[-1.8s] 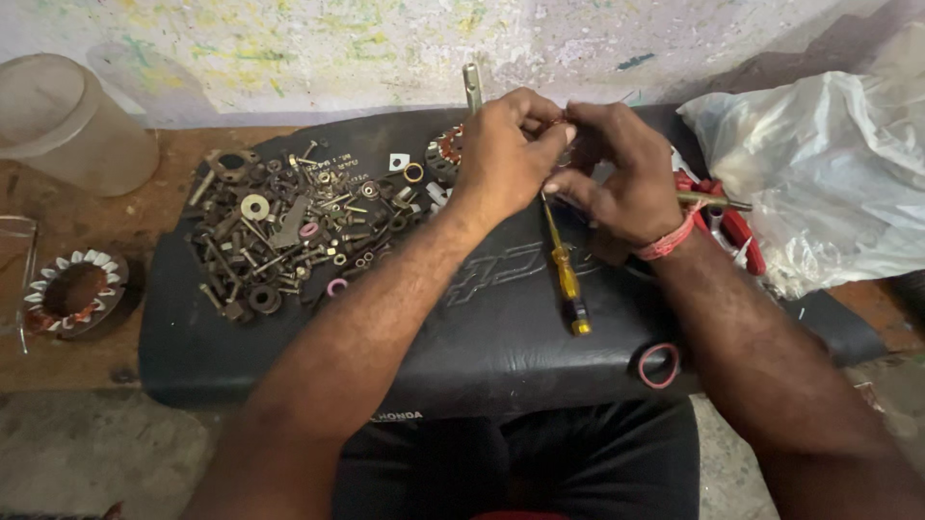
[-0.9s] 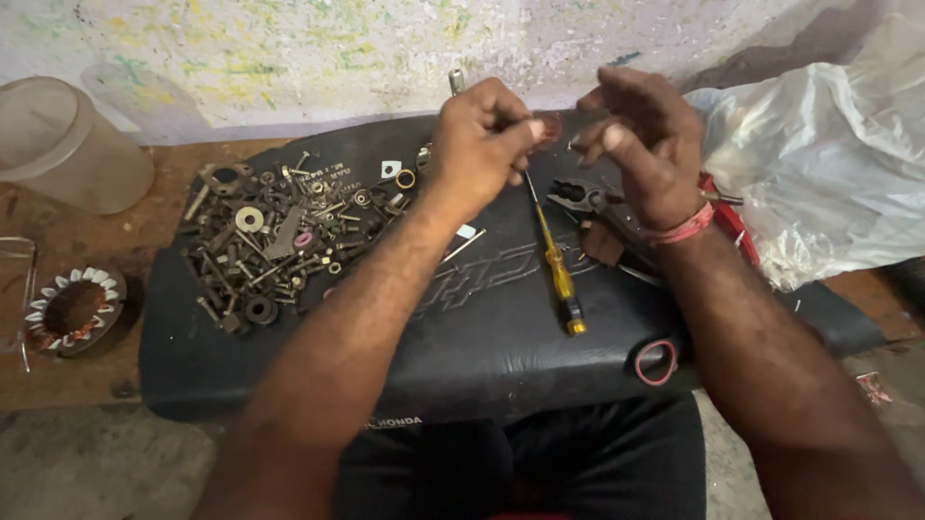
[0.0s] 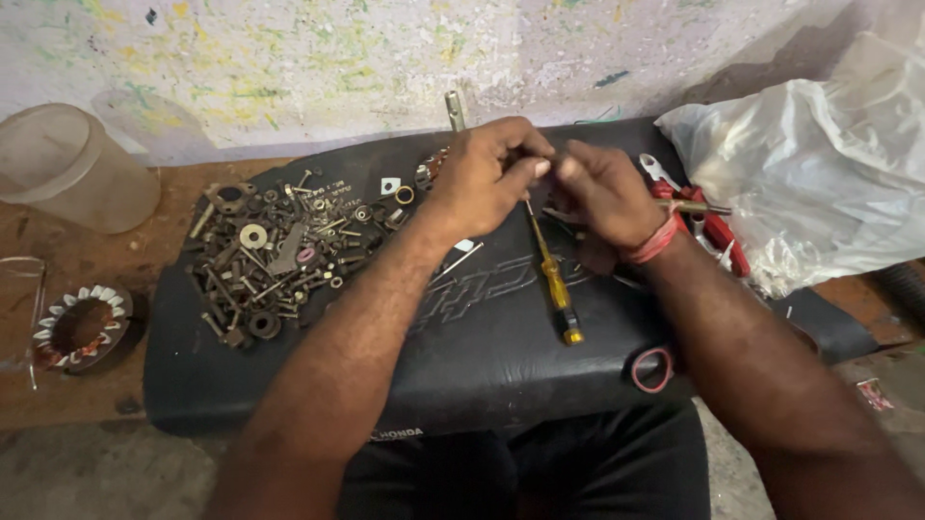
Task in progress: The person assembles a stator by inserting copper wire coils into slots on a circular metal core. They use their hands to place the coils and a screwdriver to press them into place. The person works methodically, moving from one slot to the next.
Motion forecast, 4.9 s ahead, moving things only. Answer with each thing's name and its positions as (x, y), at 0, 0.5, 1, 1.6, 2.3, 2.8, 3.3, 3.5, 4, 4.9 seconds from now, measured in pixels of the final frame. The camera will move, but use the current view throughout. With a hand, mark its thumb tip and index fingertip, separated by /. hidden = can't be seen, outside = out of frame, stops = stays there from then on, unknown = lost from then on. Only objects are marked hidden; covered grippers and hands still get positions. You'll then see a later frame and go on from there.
small bundle of copper wire: (554, 168) (562, 161) (558, 156) (557, 162) (559, 164) (555, 133) (573, 164) (554, 147) (560, 153) (558, 163)
left hand: (543, 161)/(546, 154) (560, 163)/(556, 146) (568, 165)/(555, 137) (563, 172)/(558, 139) (552, 163)/(548, 143) (539, 139)/(531, 135) (560, 167)/(557, 159) (544, 153)/(539, 146) (550, 147)/(541, 139) (554, 170)/(551, 162)
right hand: (552, 168)/(552, 178) (572, 152)/(569, 160) (575, 148)/(572, 145) (576, 150)/(571, 145) (569, 161)/(554, 139) (548, 173)/(535, 166) (572, 148)/(556, 155) (563, 167)/(557, 177) (569, 159)/(552, 163) (571, 168)/(560, 149)

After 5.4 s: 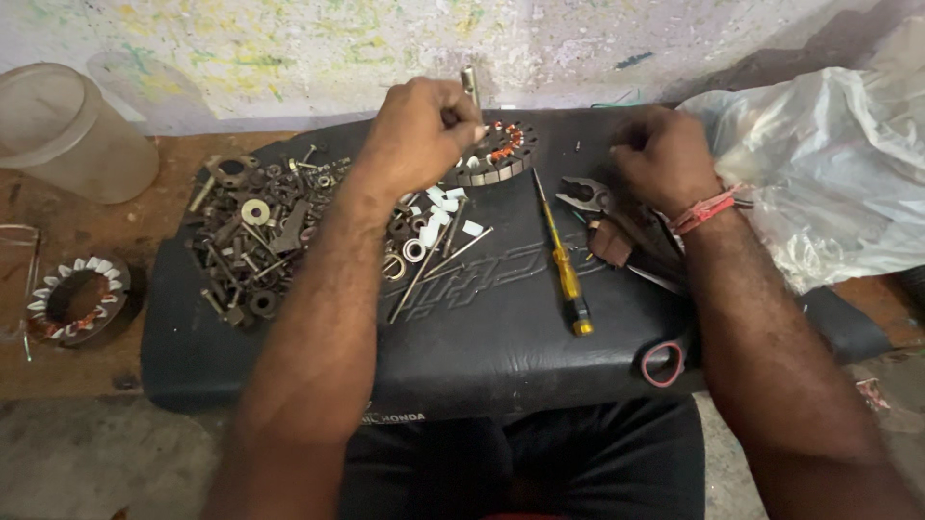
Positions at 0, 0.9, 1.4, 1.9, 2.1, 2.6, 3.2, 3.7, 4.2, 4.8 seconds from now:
left hand: (476, 132)/(474, 130) (472, 155)/(476, 159) (479, 146)/(482, 134) (496, 137)/(510, 116) (516, 173)/(521, 152) (514, 113)/(507, 104) (486, 104)/(475, 98) (485, 104)/(476, 98) (485, 102)/(474, 97) (472, 82)/(476, 101)
right hand: (619, 152)/(620, 140) (601, 132)/(614, 127) (599, 133)/(612, 128) (585, 140)/(595, 131) (561, 171)/(565, 131) (538, 195)/(530, 171) (512, 196)/(507, 181) (509, 219)/(513, 211) (524, 190)/(532, 189) (529, 190)/(539, 184)

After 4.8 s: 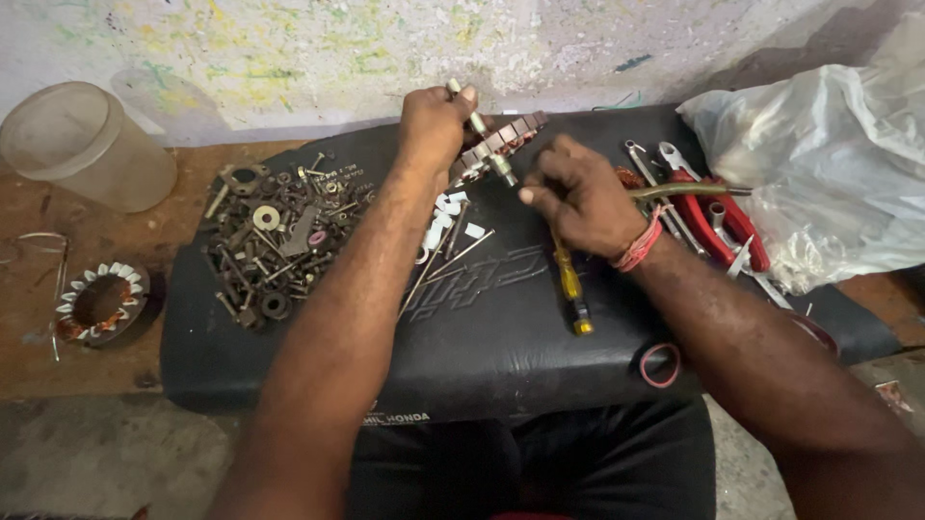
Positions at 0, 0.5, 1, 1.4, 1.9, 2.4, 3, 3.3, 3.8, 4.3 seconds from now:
round stator core with steel shaft and copper windings: (494, 144) (494, 142) (495, 139) (496, 142) (502, 147) (500, 164) (489, 151) (489, 152) (490, 152) (507, 161)
left hand: (474, 88)/(478, 106) (470, 89)/(477, 102) (473, 91)/(478, 106) (473, 89)/(480, 100) (482, 91)/(489, 104) (497, 96)/(493, 101) (479, 96)/(470, 101) (479, 97)/(473, 101) (482, 96)/(473, 99) (514, 109)/(495, 107)
right hand: (528, 192)/(538, 186) (533, 200)/(516, 196) (566, 170)/(556, 173) (565, 159)/(559, 157) (556, 177)/(545, 176) (578, 181)/(566, 183) (562, 167)/(555, 170) (564, 163)/(555, 163) (570, 150)/(559, 155) (578, 127)/(566, 137)

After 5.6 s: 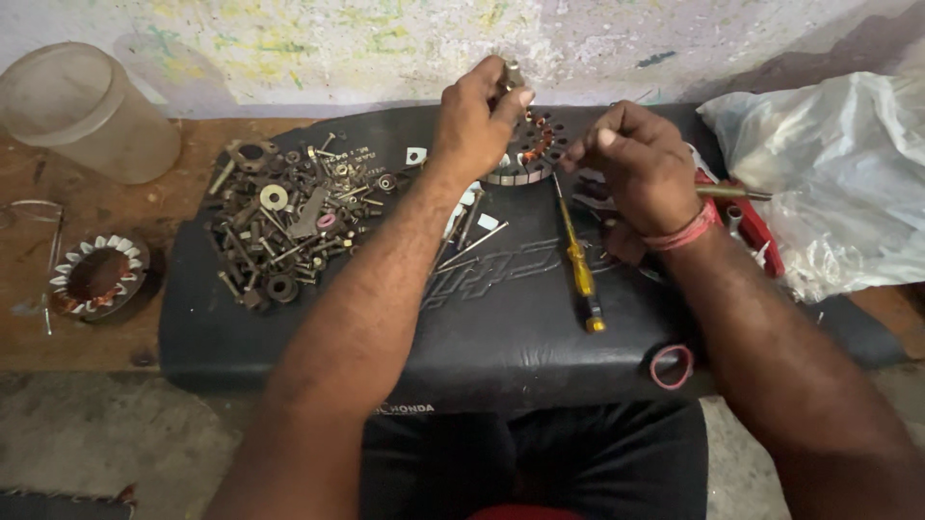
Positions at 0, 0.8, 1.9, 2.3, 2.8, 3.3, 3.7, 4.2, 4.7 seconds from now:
round stator core with steel shaft and copper windings: (523, 146) (511, 140) (510, 142) (537, 137) (528, 138) (536, 145) (571, 137) (560, 163) (535, 153)
left hand: (527, 95)/(510, 95) (513, 84)/(503, 85) (506, 80)/(499, 93) (504, 87)/(511, 107) (504, 93)/(508, 107) (515, 87)/(519, 98) (550, 94)/(548, 77) (582, 123)/(565, 52) (568, 109)/(520, 28)
right hand: (605, 134)/(597, 141) (607, 139)/(600, 147) (564, 187)/(568, 191) (616, 144)/(610, 163) (634, 114)/(626, 132) (554, 185)/(567, 162) (582, 163)/(569, 151) (568, 172)/(560, 166) (577, 177)/(585, 134)

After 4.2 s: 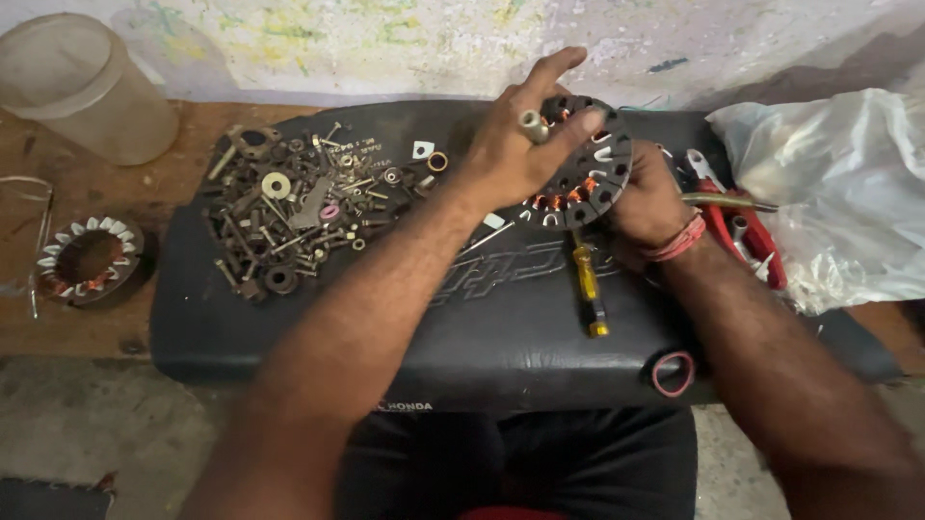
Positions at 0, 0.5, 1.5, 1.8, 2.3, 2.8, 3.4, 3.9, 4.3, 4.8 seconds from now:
round stator core with steel shaft and copper windings: (572, 165) (552, 154) (539, 154) (534, 152) (535, 151) (541, 155) (544, 148) (589, 144) stops
left hand: (598, 124)/(582, 52) (583, 109)/(538, 25) (535, 65)/(515, 60) (523, 48)/(523, 99) (550, 64)/(534, 90) (546, 127)/(516, 106) (550, 106)/(529, 101) (590, 85)/(567, 44) (617, 153)/(608, 144) (603, 123)/(599, 124)
right hand: (578, 174)/(571, 167) (588, 180)/(598, 136) (593, 163)/(599, 158) (579, 186)/(585, 184) (640, 156)/(631, 159) (598, 181)/(606, 157) (636, 150)/(633, 154) (644, 165)/(626, 163) (656, 139)/(647, 153) (607, 188)/(591, 138)

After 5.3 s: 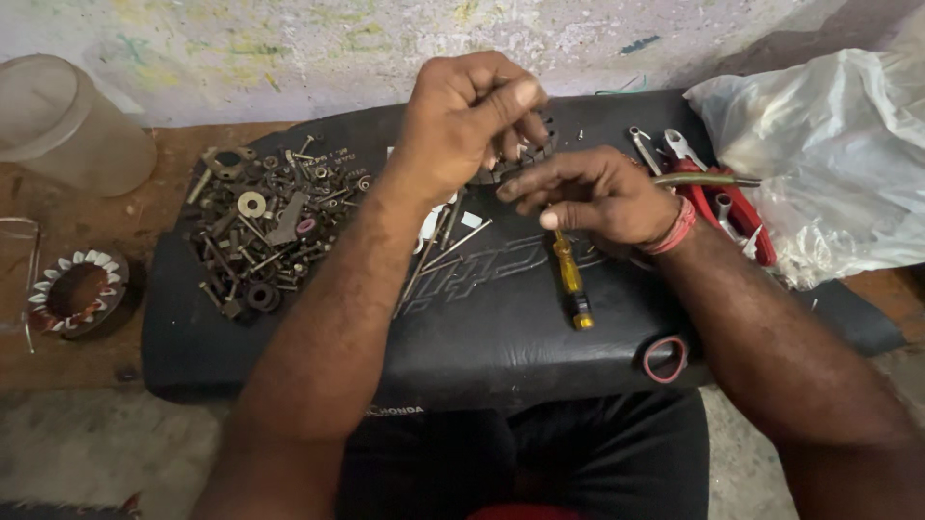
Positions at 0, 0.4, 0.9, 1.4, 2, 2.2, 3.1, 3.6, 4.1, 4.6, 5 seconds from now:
left hand: (530, 88)/(536, 103) (515, 128)/(515, 140) (520, 143)/(512, 153) (539, 164)/(536, 168) (536, 100)/(542, 96) (553, 144)/(556, 135) (542, 142)/(560, 122) (511, 112)/(517, 87) (489, 110)/(497, 88) (501, 105)/(483, 107) (504, 93)/(492, 89)
right hand: (544, 224)/(516, 191) (556, 224)/(541, 206) (572, 176)/(572, 150) (557, 171)/(568, 156) (572, 167)/(569, 146) (545, 179)/(556, 154) (561, 156)/(548, 135) (557, 146)/(558, 121) (553, 223)/(537, 224) (568, 157)/(567, 154) (573, 132)/(569, 127)

